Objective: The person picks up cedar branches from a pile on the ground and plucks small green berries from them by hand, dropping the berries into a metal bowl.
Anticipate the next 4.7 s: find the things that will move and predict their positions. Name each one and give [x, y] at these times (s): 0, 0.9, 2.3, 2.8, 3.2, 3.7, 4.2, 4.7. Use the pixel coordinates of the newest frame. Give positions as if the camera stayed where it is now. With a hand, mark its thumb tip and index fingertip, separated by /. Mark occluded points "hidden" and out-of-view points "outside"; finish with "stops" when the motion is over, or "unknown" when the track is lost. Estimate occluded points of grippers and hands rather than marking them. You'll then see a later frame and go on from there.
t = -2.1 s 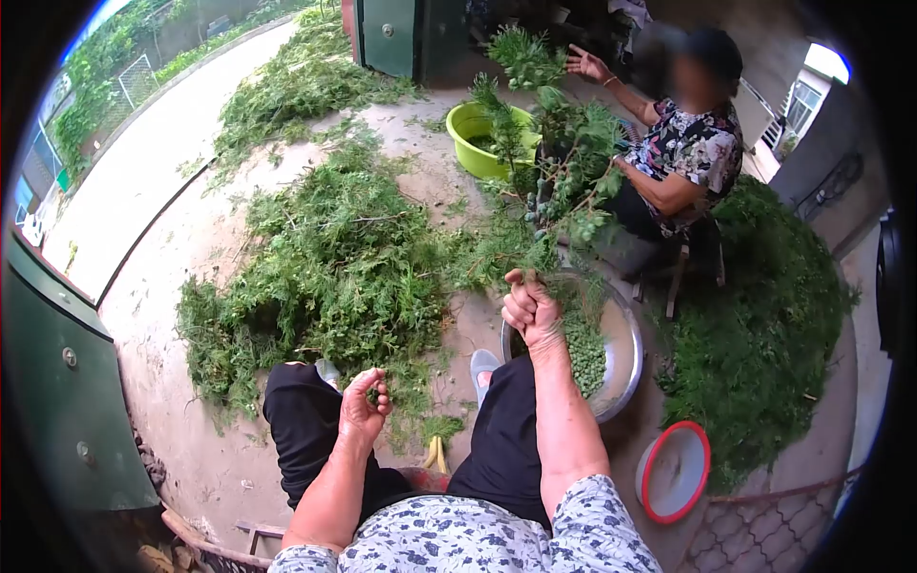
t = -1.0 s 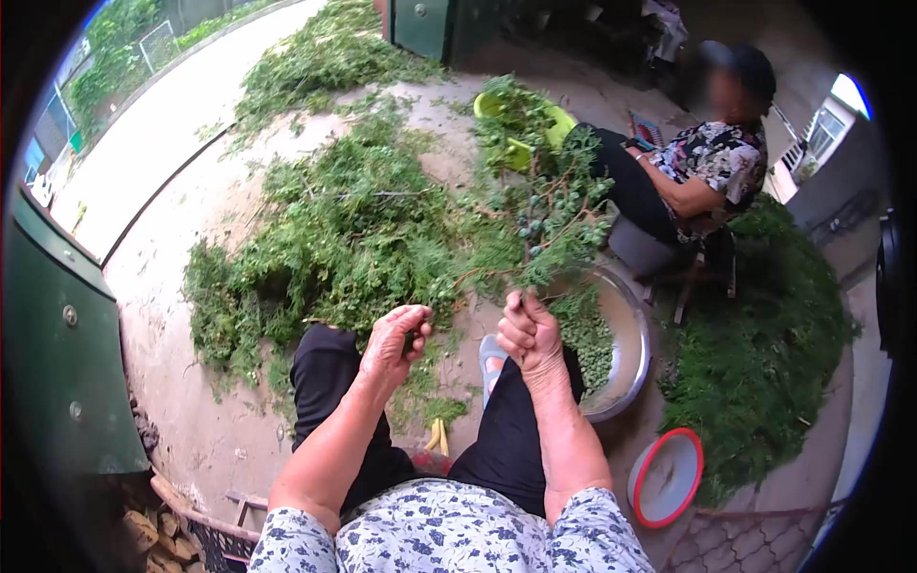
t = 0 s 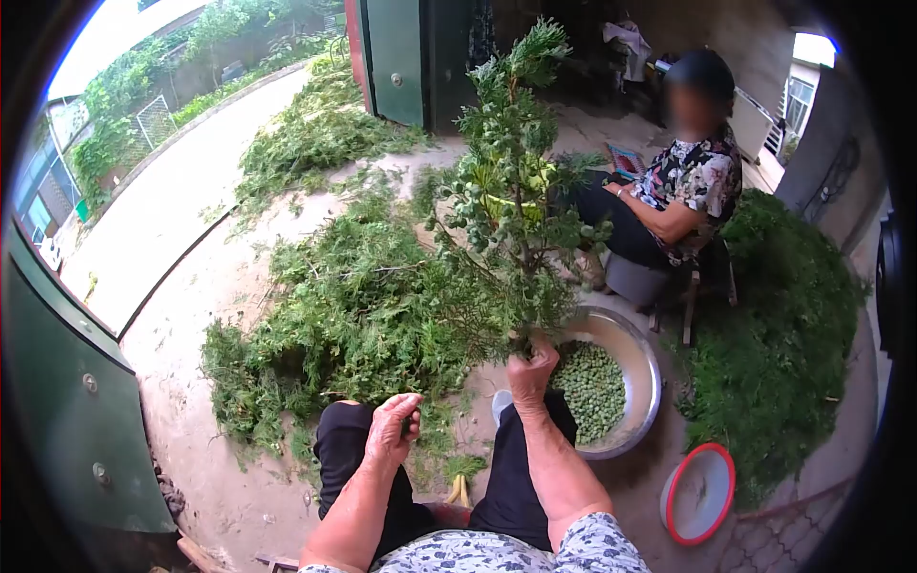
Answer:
cedar branch with green berries: [513, 208] [466, 132] [467, 289] [459, 290] [453, 291] [444, 294] [465, 283] [468, 286]
left hand: [414, 397]/[417, 399] [414, 399]/[416, 400] [401, 383]/[405, 372] [398, 383]/[394, 366] [395, 382]/[396, 372] [387, 387]/[385, 376] [376, 383]/[383, 383] [382, 385]/[391, 392]
right hand: [515, 336]/[516, 331] [486, 310]/[490, 297] [481, 365]/[470, 373] unknown

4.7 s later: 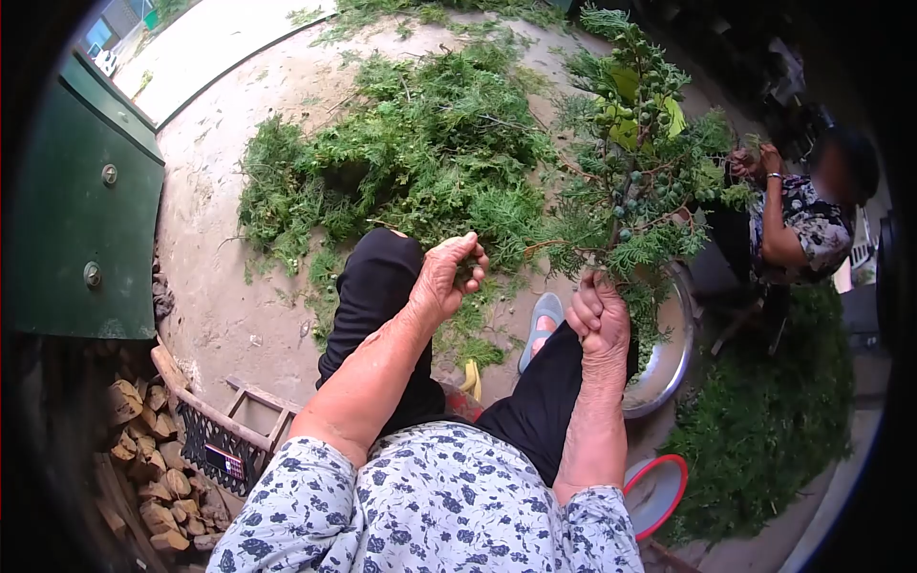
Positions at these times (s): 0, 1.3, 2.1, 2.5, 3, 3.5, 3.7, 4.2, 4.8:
cedar branch with green berries: [630, 175] [592, 169] [605, 167] [605, 170] [602, 171] [601, 173] [608, 180] [610, 186] [567, 178]
left hand: [475, 235]/[480, 246] [479, 241]/[481, 242] [484, 230]/[486, 223] [486, 233]/[490, 217] [492, 232]/[494, 218] [490, 229]/[493, 226] [494, 237]/[496, 235] [502, 256]/[500, 253] [472, 241]/[473, 246]
right hand: [606, 274]/[587, 278] [579, 274]/[563, 283] [594, 278]/[576, 285] [590, 279]/[572, 287] [591, 278]/[576, 285] [587, 277]/[574, 284] [590, 277]/[577, 284] [593, 277]/[578, 285] [565, 283]/[563, 294]

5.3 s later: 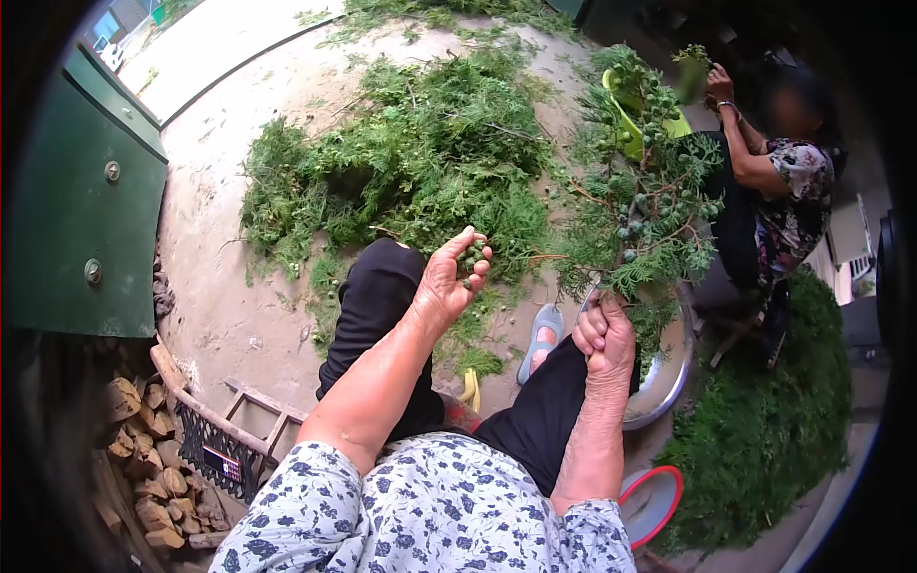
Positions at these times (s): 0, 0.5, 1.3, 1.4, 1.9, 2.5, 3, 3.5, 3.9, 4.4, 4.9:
cedar branch with green berries: [635, 193] [618, 223] [644, 230] [652, 228] [636, 199] [644, 196] [615, 134] [598, 130] [585, 142] [655, 136] [624, 128]
handful of green berries: [470, 256] [506, 256] hidden hidden hidden hidden hidden hidden hidden hidden hidden
left hand: [467, 228]/[478, 237] [505, 231]/[518, 228] [732, 337]/[719, 338] [715, 364]/[710, 361] [602, 280]/[597, 265] [568, 248]/[570, 236] [562, 135]/[563, 133] [569, 115]/[570, 115] [581, 129]/[583, 129] [567, 115]/[569, 116] [563, 114]/[561, 117]
right hand: [612, 291]/[596, 300] [593, 283]/[581, 293] [604, 277]/[591, 293] [609, 282]/[591, 292] [588, 278]/[585, 278] [607, 298]/[613, 282] [589, 227]/[590, 210] [581, 195]/[580, 188] [563, 201]/[562, 196] [604, 187]/[610, 179] [589, 180]/[590, 177]

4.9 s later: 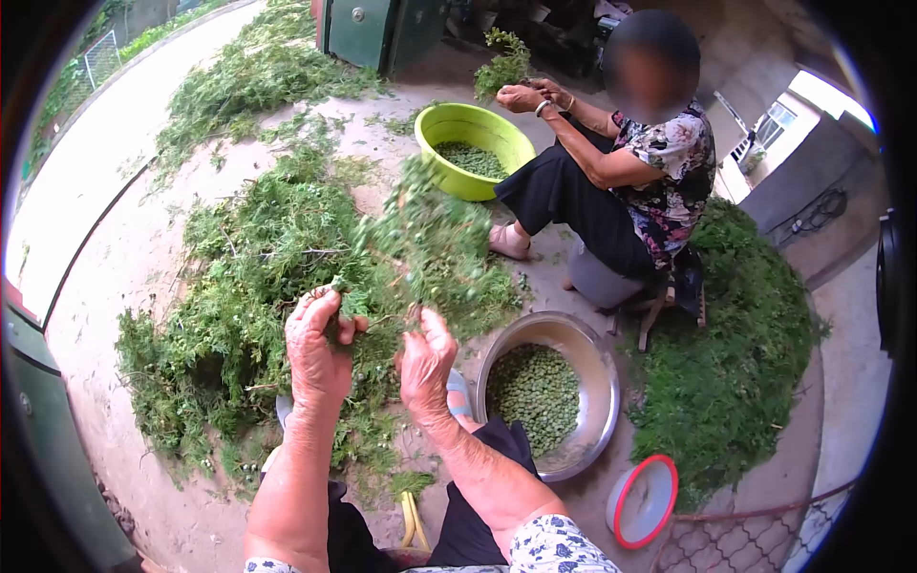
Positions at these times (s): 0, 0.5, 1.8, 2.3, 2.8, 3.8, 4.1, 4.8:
cedar branch with green berries: [423, 251] [398, 283] [471, 221] [336, 342] [320, 351] [353, 345] [359, 344] [471, 245]
left hand: [334, 293]/[334, 296] [343, 301]/[342, 299] [360, 277]/[361, 276] [328, 319]/[331, 317] [346, 323]/[351, 327] [343, 319]/[344, 321] [338, 315]/[338, 319] [324, 299]/[332, 285]
right hand: [407, 330]/[408, 322] [395, 345]/[388, 344] [429, 320]/[430, 291] [365, 364]/[357, 369] [390, 325]/[382, 298] [521, 318]/[528, 304] [470, 325]/[468, 333] [450, 305]/[442, 319]

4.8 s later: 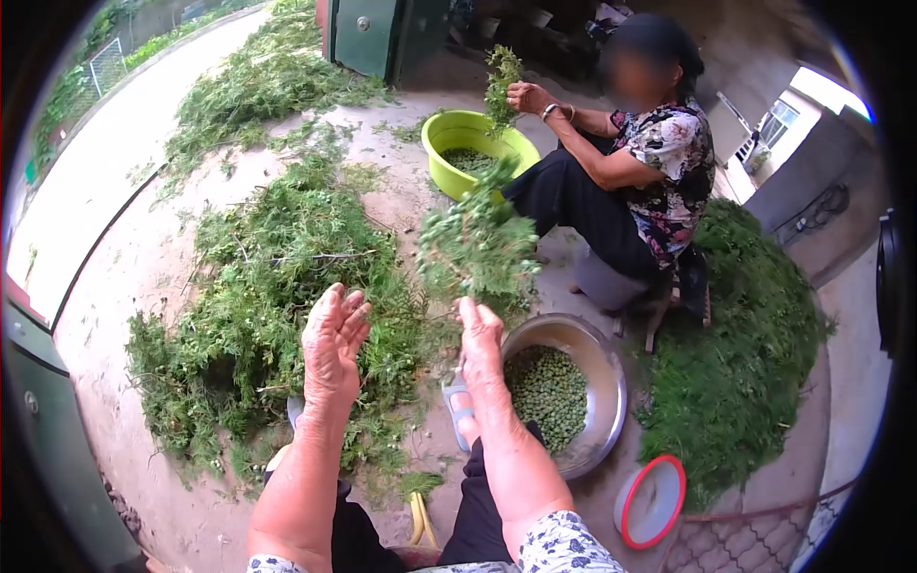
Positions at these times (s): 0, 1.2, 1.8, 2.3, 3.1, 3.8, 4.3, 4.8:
cedar branch with green berries: [477, 246] [362, 266] [343, 257] [348, 265] [321, 281] [325, 278] stops
left hand: [338, 296]/[345, 284] [339, 309]/[341, 306] [331, 296]/[343, 313] [385, 328]/[369, 330] [374, 321]/[370, 315] [365, 309]/[365, 321] [374, 318]/[364, 323] [368, 318]/[358, 323]
right hand: [458, 304]/[450, 318] [383, 350]/[404, 369] [375, 355]/[385, 369] [369, 360]/[369, 350] [402, 329]/[397, 314] [397, 332]/[399, 327] [417, 322]/[421, 319] [437, 304]/[424, 315]

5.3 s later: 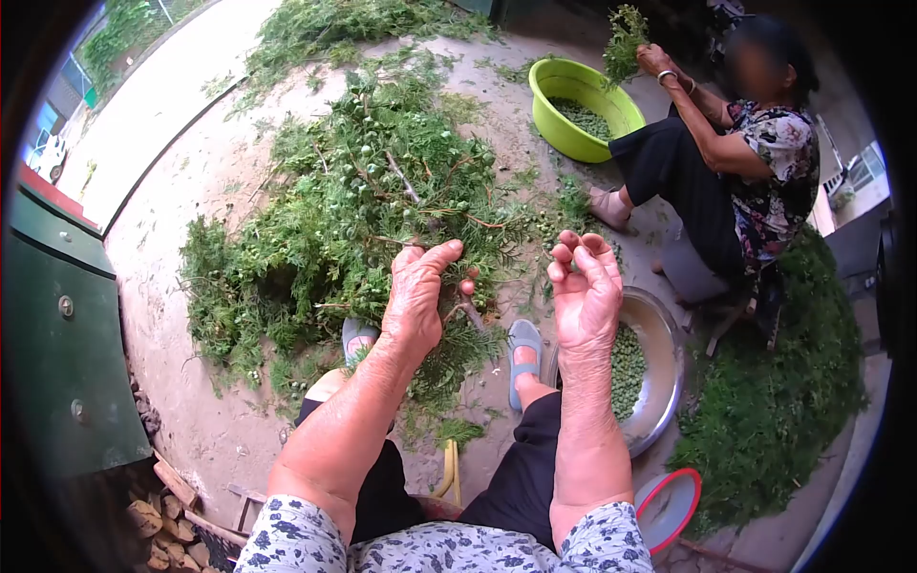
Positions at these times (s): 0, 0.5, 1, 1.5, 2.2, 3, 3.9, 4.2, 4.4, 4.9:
cedar branch with green berries: [413, 198] [452, 183] [449, 196] [447, 201] [457, 203] [449, 198] [452, 201] [443, 200] [452, 202] [453, 207]
left hand: [457, 242]/[442, 248] [491, 268]/[481, 260] [482, 268]/[466, 268] [476, 274]/[459, 278] [492, 275]/[476, 279] [471, 248]/[473, 274] [482, 257]/[482, 277] [469, 250]/[474, 275] [481, 258]/[483, 279] [483, 258]/[487, 277]
right hand: [600, 235]/[589, 236] [545, 251]/[545, 243] [549, 250]/[559, 251] [610, 234]/[602, 236] [510, 270]/[515, 258] [549, 271]/[535, 257] [502, 289]/[504, 288] [535, 280]/[529, 268] [512, 280]/[513, 271] [503, 285]/[505, 281]

